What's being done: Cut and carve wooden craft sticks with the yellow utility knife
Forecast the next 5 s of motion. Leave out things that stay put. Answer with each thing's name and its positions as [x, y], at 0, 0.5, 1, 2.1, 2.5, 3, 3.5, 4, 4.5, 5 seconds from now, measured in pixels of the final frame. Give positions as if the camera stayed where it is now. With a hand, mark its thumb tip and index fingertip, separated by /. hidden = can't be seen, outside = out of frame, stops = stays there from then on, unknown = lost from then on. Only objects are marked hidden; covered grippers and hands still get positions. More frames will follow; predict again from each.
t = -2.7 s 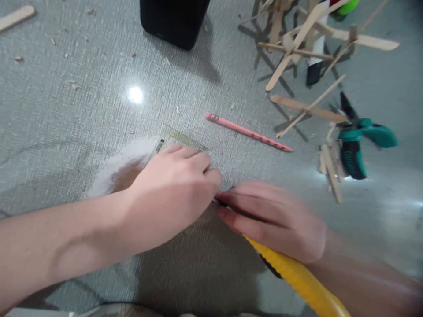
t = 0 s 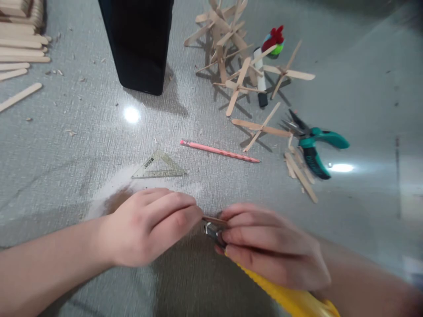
yellow utility knife: [268, 284] [294, 223] [279, 200] [269, 202] [270, 203] [282, 200] [281, 199] [351, 263] [320, 266] [270, 260]
wooden craft stick: [208, 219] [209, 225] [212, 228] [226, 228] [232, 244] [225, 234] [226, 233] [214, 233] [196, 209] [193, 206]
left hand: [189, 220]/[201, 218] [192, 225]/[197, 224] [193, 225]/[194, 225] [209, 230]/[209, 238] [217, 252]/[214, 270] [210, 244]/[208, 258] [209, 240]/[214, 253] [202, 235]/[210, 234] [189, 206]/[194, 209] [183, 200]/[191, 206]
right hand: [230, 246]/[231, 262] [231, 227]/[230, 219] [234, 211]/[232, 205] [260, 207]/[236, 206] [258, 200]/[239, 204] [259, 199]/[243, 201] [256, 197]/[241, 198] [285, 236]/[283, 216] [242, 233]/[244, 229] [215, 227]/[207, 227]

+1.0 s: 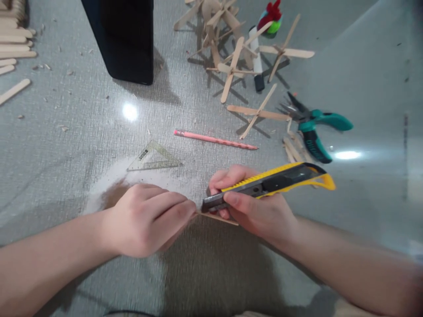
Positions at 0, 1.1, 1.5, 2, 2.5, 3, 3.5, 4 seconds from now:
yellow utility knife: [271, 183] [259, 185] [261, 187] [273, 183] [272, 181] [338, 237] [309, 244] [262, 243]
wooden craft stick: [206, 215] [219, 214] [224, 228] [216, 218] [217, 218] [207, 219] [191, 199] [189, 196]
left hand: [187, 214]/[189, 214] [203, 217]/[203, 225] [209, 236]/[208, 254] [201, 229]/[201, 243] [200, 225]/[207, 238] [196, 222]/[203, 220] [184, 195]/[189, 199] [178, 190]/[187, 196]
right hand: [226, 197]/[225, 192] [250, 190]/[229, 192] [249, 184]/[232, 190] [250, 183]/[235, 186] [248, 181]/[234, 184] [275, 216]/[272, 197] [235, 218]/[235, 213] [210, 215]/[200, 214]

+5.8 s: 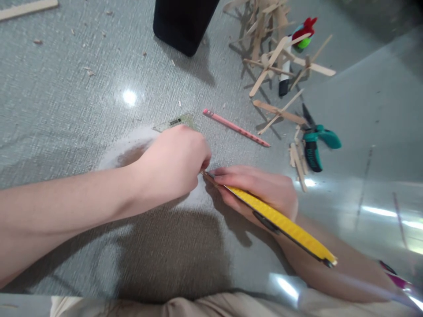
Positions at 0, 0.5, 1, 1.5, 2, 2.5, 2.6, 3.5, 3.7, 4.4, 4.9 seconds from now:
yellow utility knife: [268, 214] [264, 219] [247, 229] [242, 229] [234, 227] [226, 220] [229, 225] [248, 241] [247, 238] [262, 225] [256, 233]
wooden craft stick: hidden hidden hidden hidden [207, 174] [218, 195] [220, 199] [212, 178] stops
right hand: [221, 188]/[214, 186] [219, 191]/[213, 189] [226, 198]/[211, 194] [225, 198]/[213, 196] [215, 192]/[210, 196] [227, 246]/[216, 229] [224, 242]/[217, 231] [216, 205]/[208, 202] [214, 206]/[209, 202] [218, 186]/[224, 199] [216, 192]/[216, 199]

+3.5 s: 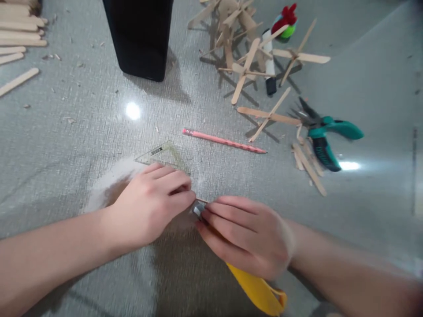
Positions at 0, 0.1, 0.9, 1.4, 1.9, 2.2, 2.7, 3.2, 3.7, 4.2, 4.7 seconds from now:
yellow utility knife: [241, 275] [240, 270] [252, 258] [247, 265] [205, 233] [207, 245] [207, 255] [206, 263] [207, 263] [208, 255] [264, 280]
wooden craft stick: [200, 201] [200, 198] [202, 201] [201, 200] [204, 218] [206, 230] [205, 242] [202, 249] [203, 248] [205, 238] [202, 205]
left hand: [189, 197]/[191, 202] [189, 193]/[188, 204] [183, 198]/[182, 208] [192, 200]/[186, 206] [187, 215]/[190, 219] [188, 235]/[190, 237] [179, 237]/[183, 244] [180, 240]/[184, 247] [182, 244]/[184, 248] [189, 231]/[191, 237] [187, 201]/[194, 207]
right hand: [206, 231]/[199, 227] [206, 230]/[200, 227] [206, 211]/[215, 223] [206, 216]/[208, 222] [209, 247]/[211, 252] [210, 276]/[205, 279] [202, 271]/[196, 273] [202, 254]/[204, 266] [205, 247]/[204, 265] [207, 250]/[217, 268] [219, 229]/[216, 239]

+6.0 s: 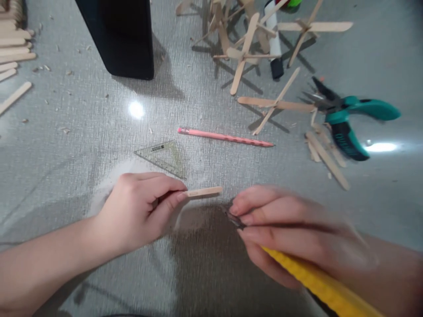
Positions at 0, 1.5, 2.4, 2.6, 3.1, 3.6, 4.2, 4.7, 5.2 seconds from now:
yellow utility knife: [307, 277] [313, 244] [318, 243] [320, 244] [316, 239] [301, 240] [264, 250] [260, 259] [254, 259]
wooden craft stick: [192, 193] [198, 205] [193, 205] [192, 202] [188, 202] [190, 198] stops
clear triangular ruler: [165, 156] [165, 156] [165, 156] [165, 156] [161, 156] [172, 162] [164, 151] stops
left hand: [181, 193]/[186, 197] [188, 197]/[195, 195] [179, 196]/[186, 201] [173, 191]/[182, 191] [190, 210]/[191, 196] [192, 217]/[202, 183] stops
right hand: [244, 227]/[247, 246] [228, 210]/[227, 212] [233, 212]/[230, 216] [233, 212]/[232, 216] [231, 210]/[222, 211] [217, 214]/[211, 213] [202, 216]/[189, 222] [201, 223]/[187, 225] [200, 224]/[188, 228]

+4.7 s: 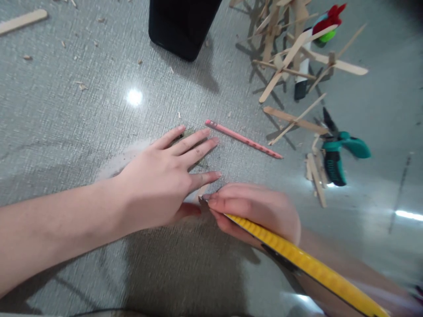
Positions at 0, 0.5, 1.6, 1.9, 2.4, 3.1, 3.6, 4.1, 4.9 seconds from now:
yellow utility knife: [288, 254] [281, 254] [275, 254] [275, 252] [282, 252] [286, 248] [272, 257] [282, 249] [272, 255]

